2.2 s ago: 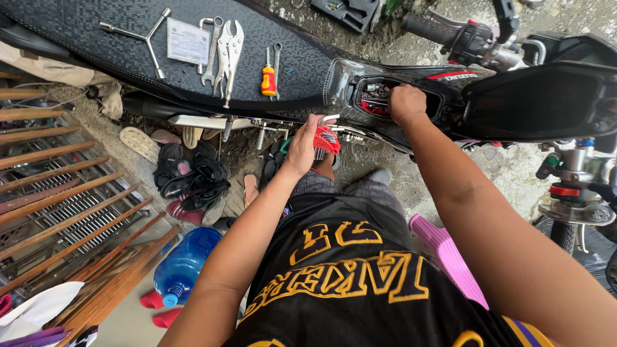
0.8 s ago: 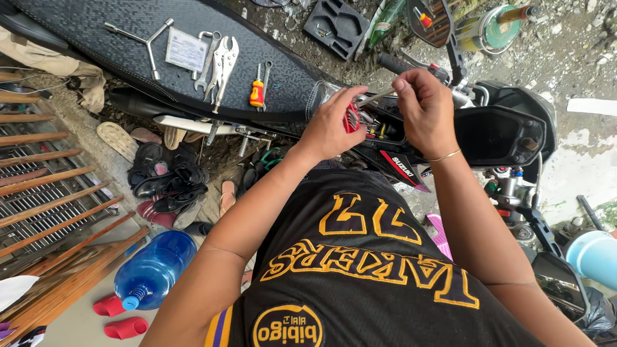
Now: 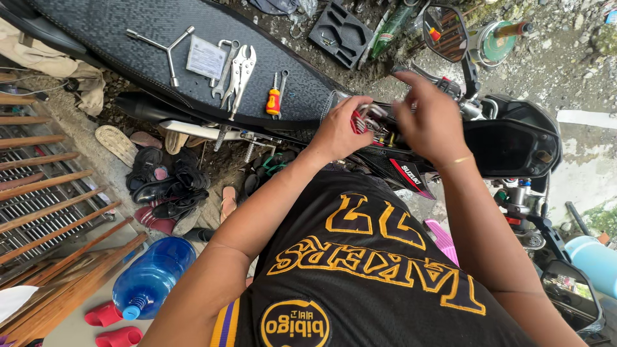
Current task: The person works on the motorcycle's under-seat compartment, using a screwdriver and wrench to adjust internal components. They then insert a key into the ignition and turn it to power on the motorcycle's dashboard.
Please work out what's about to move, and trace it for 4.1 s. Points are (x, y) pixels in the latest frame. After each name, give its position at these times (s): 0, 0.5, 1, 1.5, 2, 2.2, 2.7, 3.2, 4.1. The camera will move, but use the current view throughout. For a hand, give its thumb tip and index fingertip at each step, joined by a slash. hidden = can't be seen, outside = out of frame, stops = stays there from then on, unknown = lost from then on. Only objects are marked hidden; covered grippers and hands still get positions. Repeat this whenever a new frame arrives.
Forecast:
hex key set in red holder: (362, 120) (375, 116) (383, 127) (369, 144) (385, 121) (387, 115) (375, 116) stops
left hand: (369, 134)/(368, 99) (378, 129)/(383, 98) (382, 141)/(386, 118) (363, 156)/(370, 139) (373, 133)/(380, 114) (373, 127)/(380, 105) (363, 130)/(362, 113) (363, 141)/(359, 118) (341, 131)/(342, 114)
right hand: (393, 107)/(396, 80) (385, 111)/(393, 122) (377, 126)/(390, 143) (362, 151)/(364, 160) (385, 126)/(380, 134) (386, 126)/(389, 132) (382, 127)/(388, 127) (379, 127)/(385, 129) (370, 128)/(379, 108)

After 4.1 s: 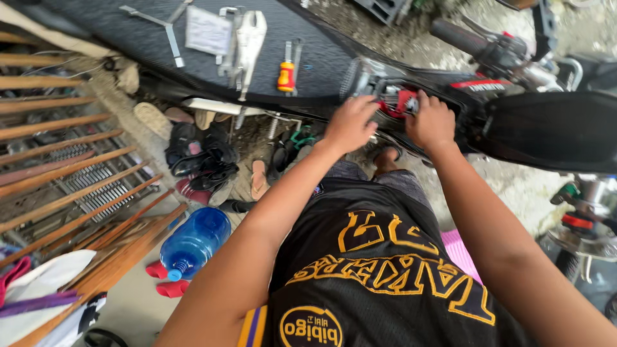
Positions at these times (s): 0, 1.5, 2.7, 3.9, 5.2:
small combination wrench: (297, 64) (297, 64) (297, 64) hidden (260, 32)
larger combination wrench: (231, 44) (231, 44) (231, 44) (243, 38) hidden
left hand: (373, 125)/(375, 105) (237, 41)/(233, 44) (295, 77)/(291, 71) (249, 64)/(249, 65) (242, 41)/(233, 34)
right hand: (409, 118)/(423, 93) (353, 131)/(352, 121) (359, 125)/(362, 116) (368, 140)/(368, 123) (347, 119)/(347, 106)

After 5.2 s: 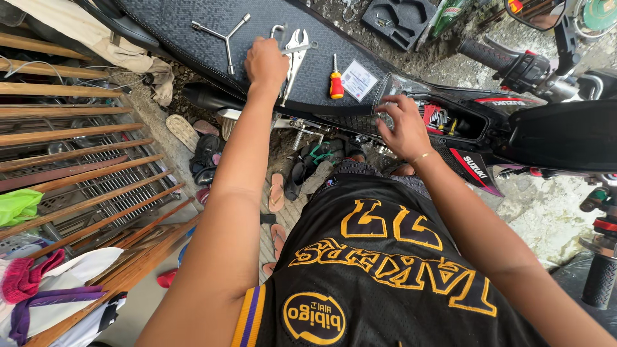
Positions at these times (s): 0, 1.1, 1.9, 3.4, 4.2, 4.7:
small combination wrench: (299, 48) (478, 129) hidden hidden hidden hidden
left hand: (283, 56)/(276, 49) (452, 161)/(441, 164) (416, 154)/(405, 152) (437, 126)/(437, 123) (454, 134)/(441, 126) (436, 144)/(435, 129)
right hand: (378, 123)/(379, 111) (450, 141)/(450, 146) (482, 133)/(480, 131) (483, 136)/(474, 133) (482, 133)/(476, 131) (469, 146)/(475, 141)

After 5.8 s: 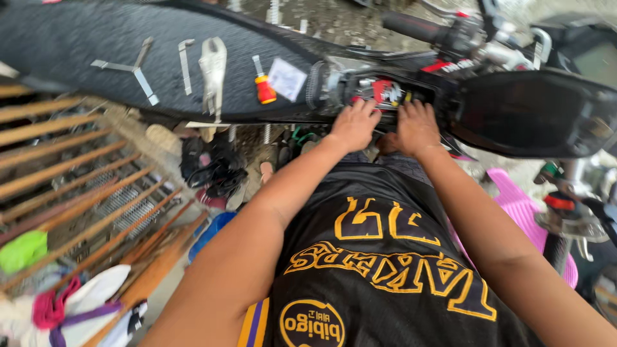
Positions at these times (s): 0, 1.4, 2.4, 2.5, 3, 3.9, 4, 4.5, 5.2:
hex key set in red holder: (386, 93) (390, 101) (357, 138) (361, 145) (365, 144) (366, 142) (364, 143) (343, 156) (368, 122)
left hand: (367, 130)/(377, 113) (384, 111)/(395, 87) (362, 130)/(360, 113) (371, 136)/(373, 109) (374, 136)/(381, 103) (370, 138)/(374, 104) (369, 138)/(368, 112) (345, 143)/(343, 140) (374, 107)/(361, 109)
right hand: (390, 136)/(402, 105) (387, 125)/(387, 113) (398, 104)/(401, 102) (397, 105)/(401, 98) (405, 113)/(408, 109) (393, 103)/(401, 92) (394, 101)/(400, 92) (391, 103)/(391, 97) (430, 90)/(439, 90)

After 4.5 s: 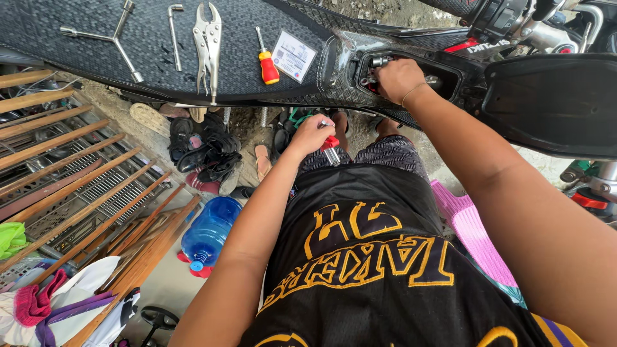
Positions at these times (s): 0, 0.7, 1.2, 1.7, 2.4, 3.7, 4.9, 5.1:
hex key set in red holder: (330, 145) (355, 108) (377, 78) (387, 76) (403, 73) (391, 68) stops
small combination wrench: hidden (435, 77) hidden hidden (410, 116) (404, 146) (402, 146) (405, 139)
larger combination wrench: hidden (436, 80) hidden hidden (410, 118) (405, 148) (403, 149) (405, 141)
left hand: (332, 131)/(331, 127) (363, 92)/(350, 93) (378, 94)/(384, 71) (362, 100)/(373, 79) (382, 83)/(412, 54) (381, 74)/(384, 51) (390, 105)/(389, 55) (386, 104)/(384, 56)
right hand: (383, 85)/(384, 78) (427, 78)/(437, 77) (414, 87)/(417, 68) (414, 85)/(418, 85) (401, 127)/(419, 131) (393, 151)/(406, 153) (398, 154)/(405, 152) (401, 148)/(410, 150)

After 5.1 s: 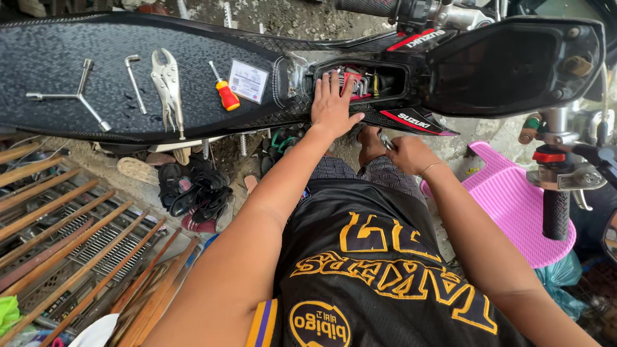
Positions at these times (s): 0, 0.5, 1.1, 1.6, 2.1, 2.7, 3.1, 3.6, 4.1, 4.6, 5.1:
small combination wrench: (388, 143) (364, 74) (396, 77) (431, 80) (397, 114) (402, 98) (401, 71) hidden hidden hidden hidden
larger combination wrench: (389, 145) (366, 77) (398, 79) (434, 81) (399, 116) (405, 103) (385, 92) (385, 112) (384, 87) (373, 75) (382, 72)
left hand: (362, 115)/(349, 75) (350, 128)/(352, 81) (344, 101)/(341, 88) (355, 65)/(357, 61) (362, 71)/(362, 75) (373, 89)/(377, 76) (366, 77)/(370, 71) (365, 67)/(364, 69) (363, 70)/(365, 62) (361, 77)/(365, 71) (358, 75)/(365, 72)
right hand: (387, 152)/(395, 152) (373, 84)/(371, 77) (361, 70)/(361, 66) (414, 75)/(415, 68) (384, 120)/(389, 117) (407, 94)/(402, 101) (398, 77)/(385, 84) (401, 97)/(387, 102) (392, 86)/(385, 84) (381, 78)/(374, 81) (375, 105)/(401, 92)

